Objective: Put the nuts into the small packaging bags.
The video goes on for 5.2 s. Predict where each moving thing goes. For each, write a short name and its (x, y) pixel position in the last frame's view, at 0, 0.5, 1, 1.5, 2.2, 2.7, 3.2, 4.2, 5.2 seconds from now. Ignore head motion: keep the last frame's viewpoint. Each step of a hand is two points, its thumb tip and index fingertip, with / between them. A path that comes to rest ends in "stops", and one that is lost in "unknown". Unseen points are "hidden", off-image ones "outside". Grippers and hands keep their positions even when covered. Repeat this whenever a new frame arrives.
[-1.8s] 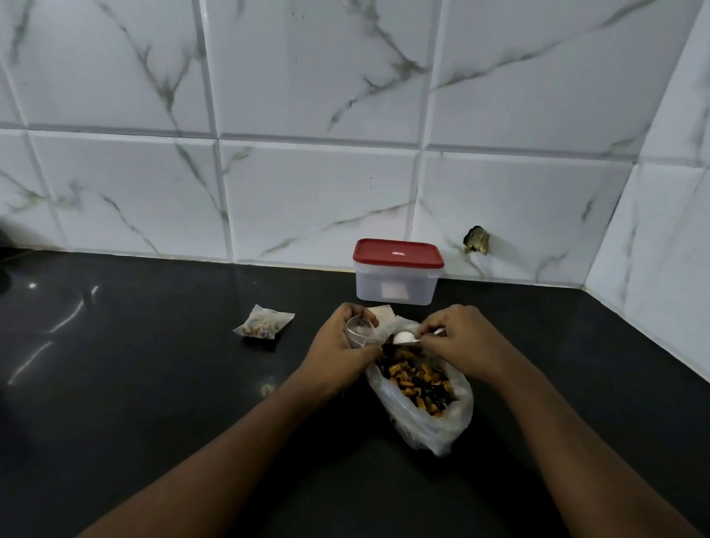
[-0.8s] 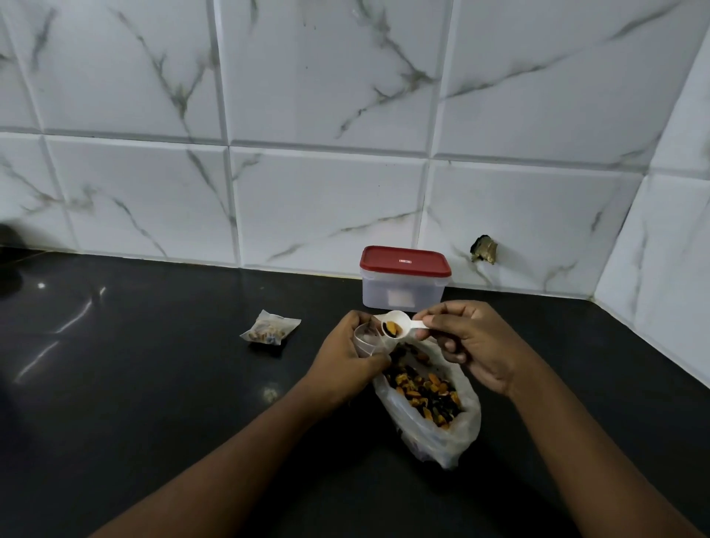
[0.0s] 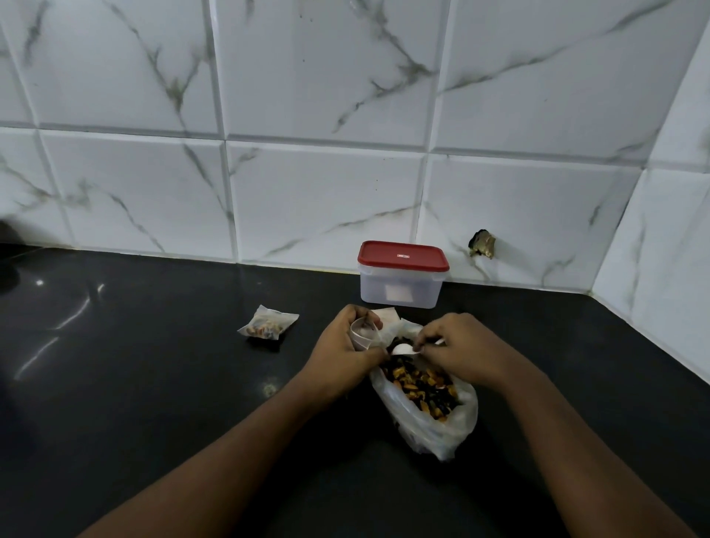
small white plastic spoon: (410, 349) (423, 348) (388, 321) (419, 345) (421, 351) (436, 349) (423, 347) (417, 331) (417, 355)
right hand: (423, 350)/(410, 353) (436, 341)/(426, 344) (409, 321)/(396, 318) (430, 342)/(418, 344) (431, 349)/(417, 349) (448, 340)/(438, 344) (434, 344)/(420, 347) (434, 328)/(422, 332) (427, 348)/(418, 355)

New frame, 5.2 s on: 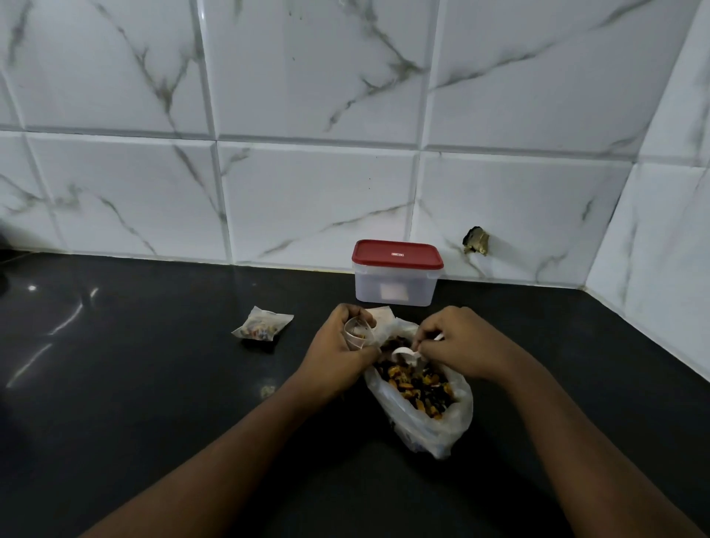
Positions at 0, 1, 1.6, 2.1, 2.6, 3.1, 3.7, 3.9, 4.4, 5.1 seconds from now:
small white plastic spoon: (412, 353) (395, 318) (408, 356) (409, 329) (384, 310) (426, 353) (455, 351) stops
small clear zip bag: (357, 334) (358, 334) (359, 334) (358, 335) (359, 334) (354, 344) (343, 344) (338, 364) stops
left hand: (376, 353)/(372, 322) (377, 351)/(372, 320) (377, 354)/(373, 324) (379, 350)/(373, 323) (381, 347)/(372, 319) (344, 287)/(375, 321) (289, 283)/(340, 313) (278, 279)/(328, 311) (281, 278)/(333, 314) (284, 274)/(344, 320)
right hand: (422, 346)/(413, 353) (410, 319)/(401, 317) (418, 346)/(412, 353) (424, 325)/(414, 328) (403, 317)/(392, 309) (435, 335)/(430, 345) (354, 326)/(349, 322) (342, 359)/(347, 364) (348, 349)/(349, 352) (354, 340)/(347, 342)

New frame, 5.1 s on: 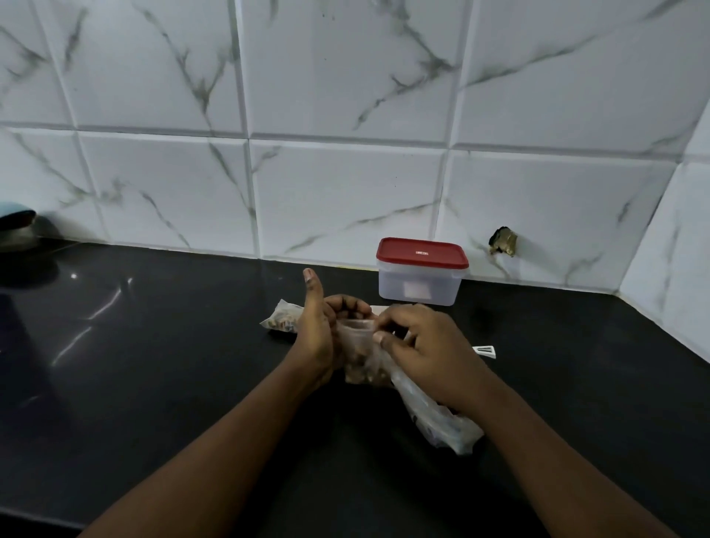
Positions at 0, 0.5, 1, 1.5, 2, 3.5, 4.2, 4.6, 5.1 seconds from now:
small clear zip bag: (361, 352) (390, 312) (394, 316) (391, 313) (387, 317) (384, 325) (386, 326) stops
left hand: (313, 268)/(369, 315) (384, 300)/(394, 302) (386, 298)/(398, 301) (379, 294)/(390, 296) (381, 296)/(392, 298) (390, 306)/(399, 307) (389, 306)/(398, 307) (388, 306)/(395, 310) (392, 306)/(397, 313)
right hand: (379, 335)/(372, 336) (389, 306)/(405, 281) (408, 298)/(405, 296) (415, 296)/(410, 302) (413, 299)/(412, 298) (408, 303)/(405, 308) (410, 301)/(405, 311) (412, 302)/(404, 318) (418, 305)/(416, 323)

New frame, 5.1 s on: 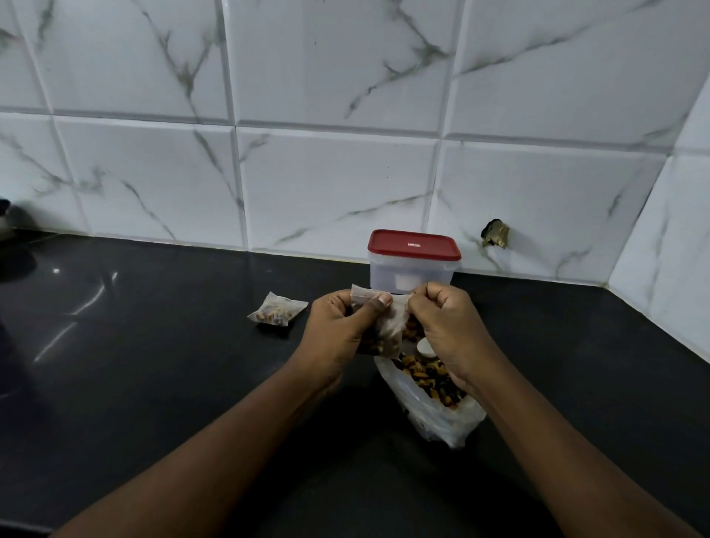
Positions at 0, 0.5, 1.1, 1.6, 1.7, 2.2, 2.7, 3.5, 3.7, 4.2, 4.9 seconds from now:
small clear zip bag: (382, 321) (386, 322) (393, 323) (394, 323) (394, 323) (396, 328) (387, 327) (384, 323) (385, 318) (373, 306) (266, 277)
left hand: (384, 297)/(388, 305) (388, 306)/(393, 306) (376, 299)/(386, 301) (380, 298)/(387, 305) (382, 298)/(387, 306) (383, 300)/(392, 305) (377, 297)/(386, 302) (376, 298)/(378, 303) (369, 292)/(372, 300) (350, 282)/(355, 279) (252, 253)/(256, 264)
right hand: (411, 297)/(408, 315) (412, 297)/(412, 316) (412, 296)/(409, 312) (407, 299)/(402, 313) (406, 300)/(401, 313) (401, 299)/(398, 313) (394, 297)/(394, 307) (398, 296)/(398, 305) (404, 293)/(403, 299) (400, 295)/(399, 307) (393, 305)/(389, 310)

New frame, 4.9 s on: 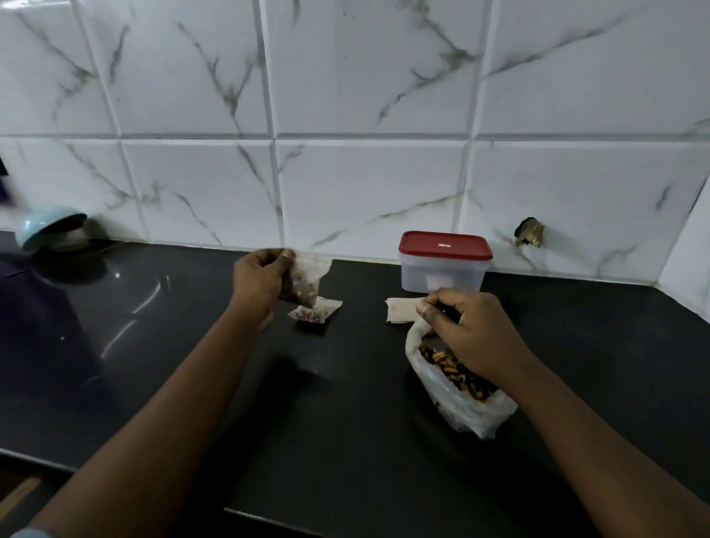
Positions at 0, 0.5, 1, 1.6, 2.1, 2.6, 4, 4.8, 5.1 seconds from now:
small clear zip bag: (304, 277) (305, 309) stops
small clear zip bag: (404, 310) (404, 310) (404, 310) (414, 305) (428, 272) (434, 276) (427, 285) (419, 288) (428, 280)
left hand: (291, 256)/(295, 266) (290, 275)/(281, 274) (394, 321)/(403, 284) (388, 293)/(398, 268) (422, 267)/(410, 246) (433, 277)/(419, 252) (413, 263)/(414, 250) (396, 270)/(391, 260) (398, 280)/(393, 265)
right hand: (423, 303)/(418, 307) (436, 296)/(432, 299) (453, 289)/(448, 294) (454, 289)/(449, 294) (430, 294)/(430, 278) (445, 287)/(436, 271) (438, 296)/(437, 272) (438, 301)/(442, 286) (448, 292)/(449, 279)

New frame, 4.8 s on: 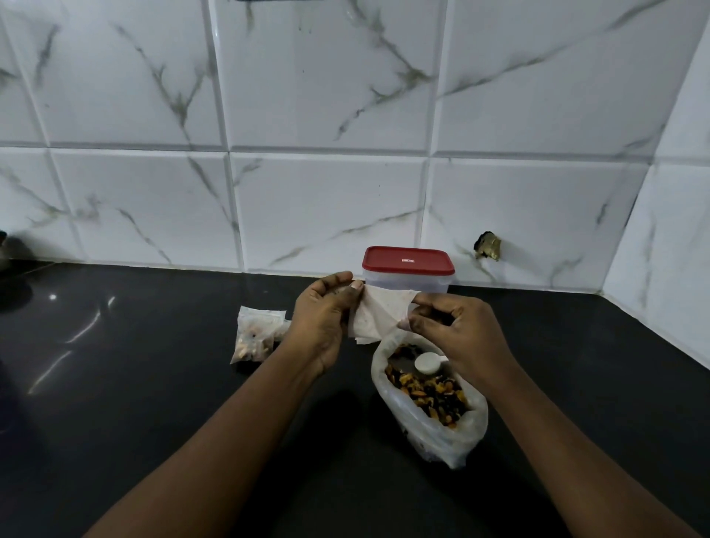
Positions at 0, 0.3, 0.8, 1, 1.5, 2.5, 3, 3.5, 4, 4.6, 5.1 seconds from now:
small white plastic spoon: (433, 362) (433, 362) (433, 362) (433, 362) (433, 362) (433, 362) (433, 362) (436, 358) (425, 355) (419, 347) (415, 332)
small clear zip bag: (383, 311) (392, 302) (393, 297) (397, 293) (389, 303) (388, 307) (385, 320) (348, 303) (364, 330) (359, 320) (359, 321)
left hand: (360, 289)/(354, 279) (362, 299)/(357, 284) (354, 298)/(350, 288) (362, 309)/(352, 287) (356, 293)/(351, 277) (361, 297)/(353, 260) (401, 328)/(394, 308) (371, 316)/(367, 296) (381, 341)/(372, 324) (379, 326)/(372, 314) (380, 327)/(372, 315)
right hand: (404, 321)/(407, 305) (414, 312)/(414, 298) (415, 308)/(417, 290) (418, 304)/(420, 288) (411, 314)/(412, 298) (404, 320)/(409, 298) (398, 322)/(387, 310) (450, 351)/(452, 353) (443, 351)/(433, 350) (430, 344)/(418, 343) (429, 333)/(418, 326)

